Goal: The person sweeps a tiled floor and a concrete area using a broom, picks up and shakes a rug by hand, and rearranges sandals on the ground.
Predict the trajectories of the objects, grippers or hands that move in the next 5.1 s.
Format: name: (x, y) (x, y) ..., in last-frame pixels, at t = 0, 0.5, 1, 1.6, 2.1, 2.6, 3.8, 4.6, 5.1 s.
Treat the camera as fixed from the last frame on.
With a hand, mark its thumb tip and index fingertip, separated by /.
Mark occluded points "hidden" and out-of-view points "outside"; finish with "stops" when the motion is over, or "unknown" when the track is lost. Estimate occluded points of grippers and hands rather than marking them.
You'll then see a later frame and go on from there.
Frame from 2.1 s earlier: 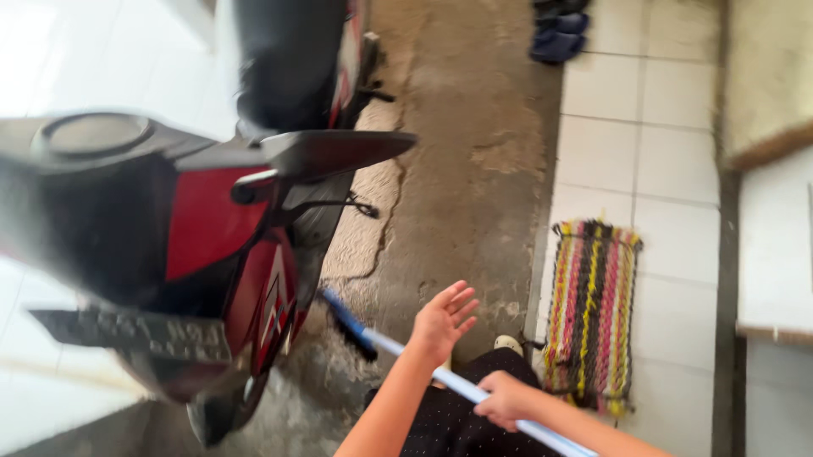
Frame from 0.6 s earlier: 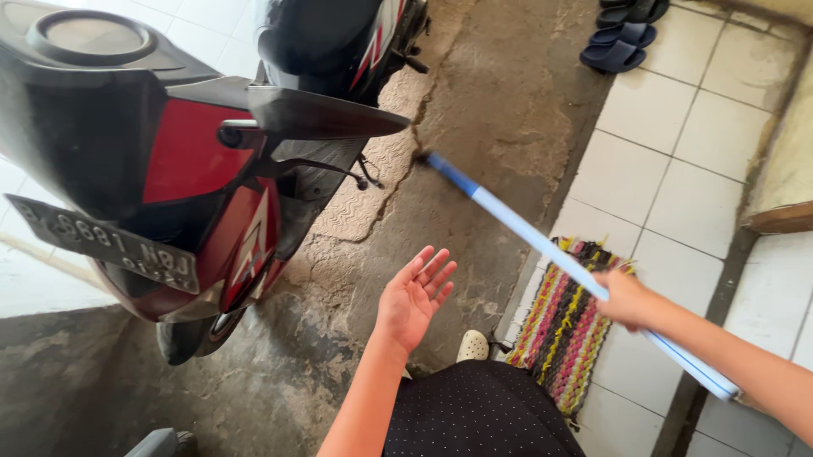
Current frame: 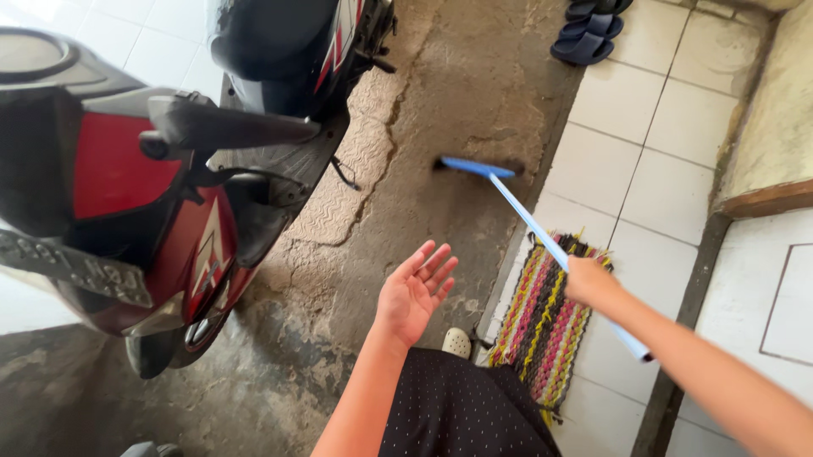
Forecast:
blue broom with black bristles: (540, 234) (581, 312) (531, 222) (513, 121) (471, 140) (522, 52) (579, 85) (537, 33) (553, 42)
left hand: (418, 255)/(433, 243) (447, 223)/(460, 214) (442, 150)/(457, 146) (395, 90)/(408, 90) (379, 79)/(387, 80) (402, 42)/(408, 45) outside/(464, 2) outside outside
right hand: (577, 285)/(573, 275) (623, 336)/(597, 321) (573, 267)/(555, 246) (544, 156)/(535, 150) (506, 149)/(505, 148) (550, 64)/(547, 67) (615, 83)/(604, 90) (553, 55)/(551, 57) (530, 68)/(544, 77)

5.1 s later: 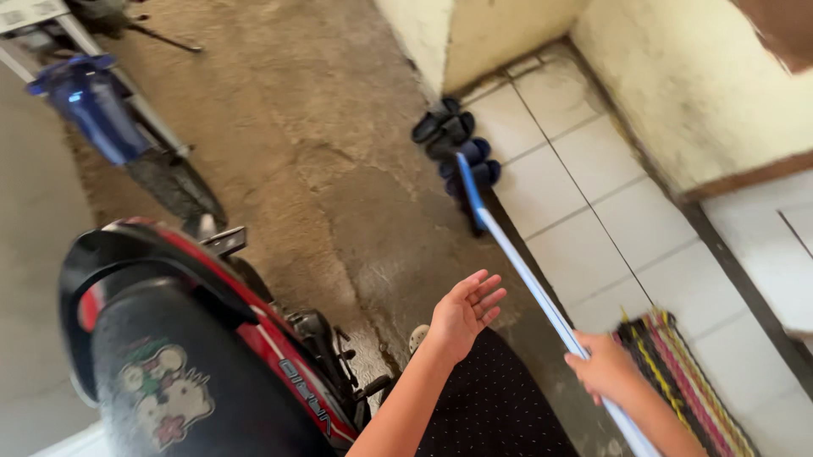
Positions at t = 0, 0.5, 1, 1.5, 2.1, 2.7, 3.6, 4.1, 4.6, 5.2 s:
blue broom with black bristles: (540, 296) (566, 339) (521, 323) (513, 331) (490, 288) (437, 171) (385, 144) (421, 246) (388, 167) (427, 169)
left hand: (472, 280)/(485, 272) (482, 294)/(493, 288) (464, 290)/(475, 283) (431, 282)/(442, 274) (386, 265)/(399, 254) (320, 235)/(325, 222) (327, 280)/(321, 269) (355, 251)/(355, 243) (367, 268)/(366, 259) (353, 246)/(352, 237)
right hand: (566, 358)/(568, 335) (588, 391)/(586, 367) (536, 372)/(533, 359) (510, 368)/(511, 373) (492, 320)/(495, 326) (456, 192)/(465, 197) (424, 148)/(424, 150) (440, 236)/(446, 230) (412, 170)/(418, 167) (461, 152)/(451, 155)

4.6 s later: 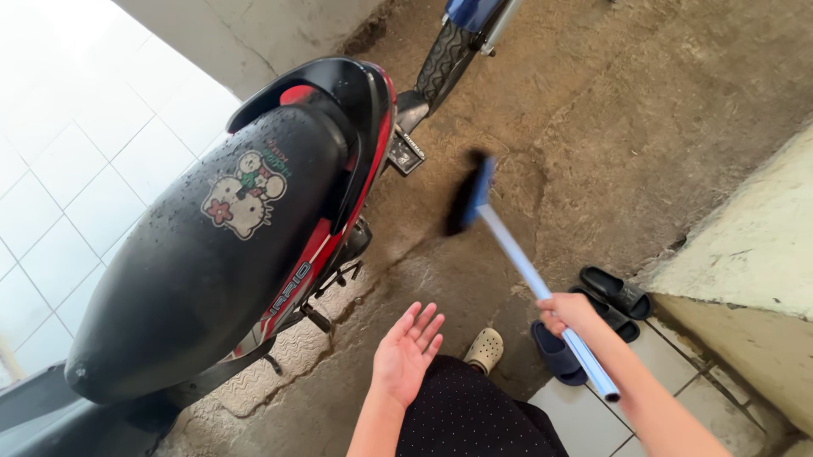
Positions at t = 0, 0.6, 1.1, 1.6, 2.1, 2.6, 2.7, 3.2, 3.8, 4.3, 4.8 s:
blue broom with black bristles: (530, 275) (542, 316) (571, 331) (616, 256) (567, 244) (531, 185) (530, 169) (631, 160) (613, 192) (691, 167) (682, 211)
left hand: (408, 317)/(419, 304) (425, 299)/(436, 286) (468, 281)/(479, 269) (482, 240)/(492, 229) (518, 180)/(527, 180) (512, 113)/(521, 120) (517, 105)/(525, 112) (536, 83)/(545, 92) (570, 74)/(576, 83) (592, 75)/(597, 84) (632, 59)/(640, 68)
right hand: (536, 305)/(541, 310) (575, 355)/(568, 340) (607, 383)/(598, 355) (617, 312)/(626, 307) (589, 288)/(584, 271) (539, 221)/(535, 214) (539, 204)/(536, 203) (641, 203)/(639, 191) (645, 240)/(632, 218) (706, 209)/(700, 191) (702, 241)/(691, 238)

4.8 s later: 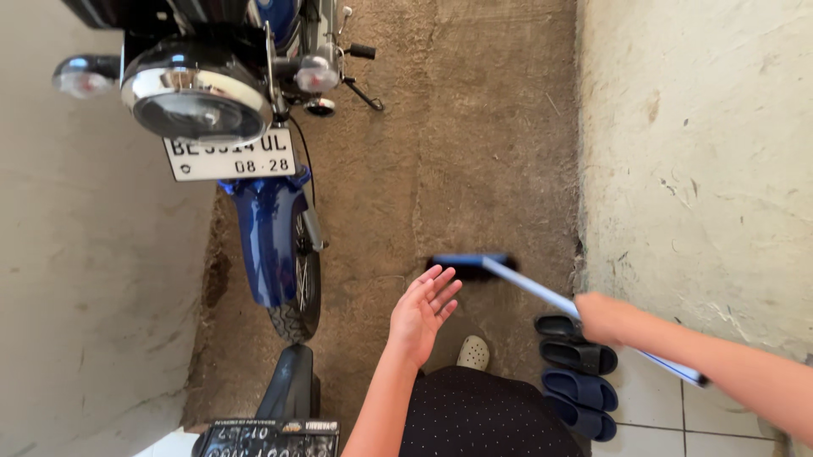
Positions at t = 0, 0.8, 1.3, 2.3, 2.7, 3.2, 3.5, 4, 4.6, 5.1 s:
blue broom with black bristles: (561, 302) (539, 302) (484, 210) (477, 167) (452, 204) (452, 168) (419, 178) (501, 85) (529, 123) (597, 110)
left hand: (427, 281)/(439, 266) (452, 161)/(467, 163) (445, 162)/(458, 167) (410, 139)/(421, 145) (404, 145)/(415, 151) (402, 138)/(414, 144) (393, 124)/(406, 128) (416, 104)/(429, 106) (463, 72)/(472, 79) (508, 27)/(519, 34)
right hand: (595, 326)/(585, 320) (538, 356)/(538, 369) (472, 234)/(471, 237) (457, 193)/(467, 191) (441, 219)/(442, 225) (456, 197)/(460, 178) (441, 197)/(432, 196) (504, 113)/(505, 104) (522, 141)/(527, 152) (596, 145)/(600, 142)

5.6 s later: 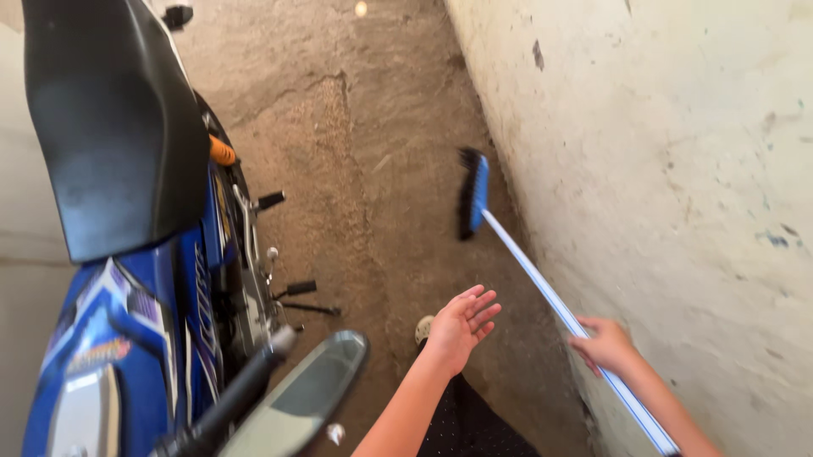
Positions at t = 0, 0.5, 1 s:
blue broom with black bristles: (559, 307) (475, 221) (488, 176)
left hand: (469, 298)/(480, 288) (429, 270)/(438, 260) (395, 234)/(398, 223)
right hand: (569, 339)/(564, 319) (485, 241)/(488, 244) (515, 184)/(511, 183)

